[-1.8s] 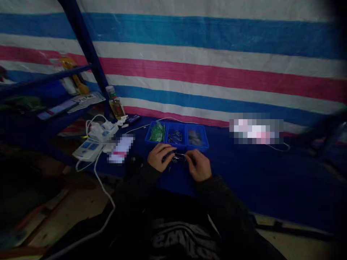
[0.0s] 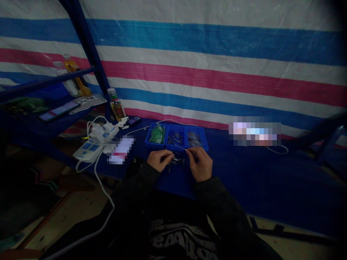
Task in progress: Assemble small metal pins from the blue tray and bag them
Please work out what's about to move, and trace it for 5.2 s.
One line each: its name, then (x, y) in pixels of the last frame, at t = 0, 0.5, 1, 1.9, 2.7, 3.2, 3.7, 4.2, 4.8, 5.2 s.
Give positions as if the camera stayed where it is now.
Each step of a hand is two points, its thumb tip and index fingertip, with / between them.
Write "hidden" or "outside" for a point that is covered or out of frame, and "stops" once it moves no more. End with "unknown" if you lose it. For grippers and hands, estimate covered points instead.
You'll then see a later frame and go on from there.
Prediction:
right hand: (189, 151)/(186, 151) (187, 158)/(184, 156) (189, 160)/(181, 158) (187, 157)/(183, 159) (180, 156)/(176, 156) (182, 155)/(180, 157) (180, 157)/(177, 158) (179, 156)/(177, 160) (182, 156)/(179, 157) (179, 157)/(176, 159)

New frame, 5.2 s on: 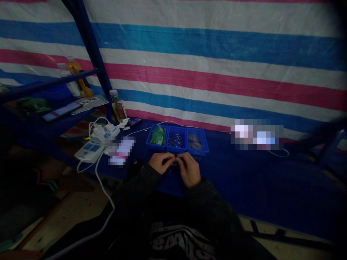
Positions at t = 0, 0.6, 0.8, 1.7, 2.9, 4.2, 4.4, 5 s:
left hand: (175, 160)/(176, 161) (174, 157)/(175, 159) (173, 156)/(174, 157) (173, 157)/(173, 158) (171, 154)/(171, 155) (172, 155)/(172, 156) (172, 155)/(172, 155) (174, 158)/(175, 154)
right hand: (179, 159)/(177, 160) (180, 158)/(178, 159) (182, 157)/(179, 160) (183, 157)/(181, 158) (186, 156)/(184, 157) (184, 160)/(183, 162) (182, 162)/(182, 164) (183, 159)/(180, 160)

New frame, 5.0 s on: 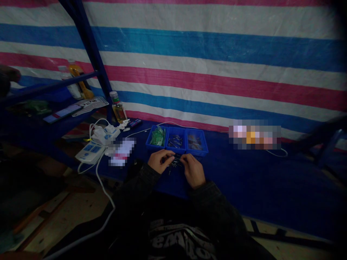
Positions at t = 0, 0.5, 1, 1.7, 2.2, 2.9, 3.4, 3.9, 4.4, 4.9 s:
left hand: (174, 158)/(175, 154) (175, 160)/(175, 161) stops

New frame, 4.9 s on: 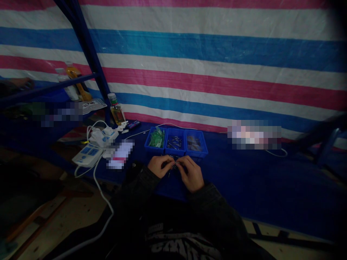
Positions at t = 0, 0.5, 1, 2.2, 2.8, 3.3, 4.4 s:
small metal pin: (175, 162) (176, 160) (177, 161) (176, 162) (178, 160) (183, 147) hidden
right hand: (179, 164)/(176, 164) (180, 163)/(178, 162) (183, 161)/(180, 163) (180, 163)/(177, 164) (184, 161)/(181, 163) (186, 149)/(186, 150) (183, 162)/(181, 165)

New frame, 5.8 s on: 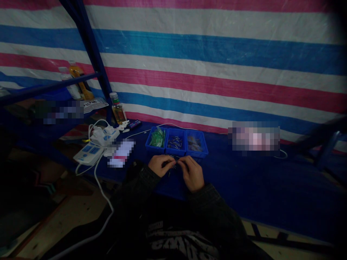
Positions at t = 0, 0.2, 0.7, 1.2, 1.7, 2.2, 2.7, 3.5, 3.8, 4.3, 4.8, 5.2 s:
small metal pin: (177, 161) (177, 161) (177, 160) (176, 161) (176, 162) (177, 160) (177, 160) (176, 162) (176, 161) (177, 161) (178, 160) (183, 147)
left hand: (176, 163)/(176, 165) (175, 162)/(175, 164) (174, 161)/(174, 162) (175, 162)/(175, 165) (175, 164)/(175, 166) (174, 161)/(174, 162) (174, 161)/(174, 163) (175, 164)/(176, 165) (175, 162)/(175, 164) (175, 162)/(175, 164) (175, 162)/(175, 163) (171, 157)/(171, 158)
right hand: (181, 162)/(178, 163) (182, 162)/(179, 163) (184, 162)/(180, 163) (181, 163)/(179, 164) (179, 163)/(178, 167) (183, 161)/(180, 163) (182, 162)/(180, 164) (179, 163)/(178, 166) (181, 163)/(178, 162) (182, 162)/(179, 163) (183, 161)/(181, 163) (187, 148)/(185, 148)

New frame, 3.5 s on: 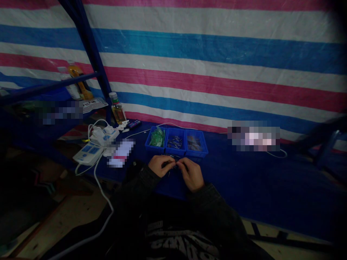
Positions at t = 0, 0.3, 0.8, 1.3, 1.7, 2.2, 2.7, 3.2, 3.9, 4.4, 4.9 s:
small metal pin: (176, 162) (176, 160) (177, 160) (178, 160) (183, 146) hidden hidden hidden hidden hidden hidden
left hand: (175, 164)/(175, 165) (175, 161)/(175, 163) (175, 162)/(175, 164) (175, 161)/(175, 163) (171, 157)/(171, 158) (171, 158)/(171, 159) (172, 158)/(172, 159) (176, 164)/(176, 162) stops
right hand: (179, 163)/(177, 166) (181, 162)/(178, 161) (182, 162)/(179, 162) (183, 161)/(181, 162) (187, 147)/(185, 148) (185, 161)/(182, 160) (187, 161)/(183, 163) (182, 162)/(178, 164) (182, 161)/(178, 160) (178, 163)/(175, 165) (179, 164)/(176, 163)

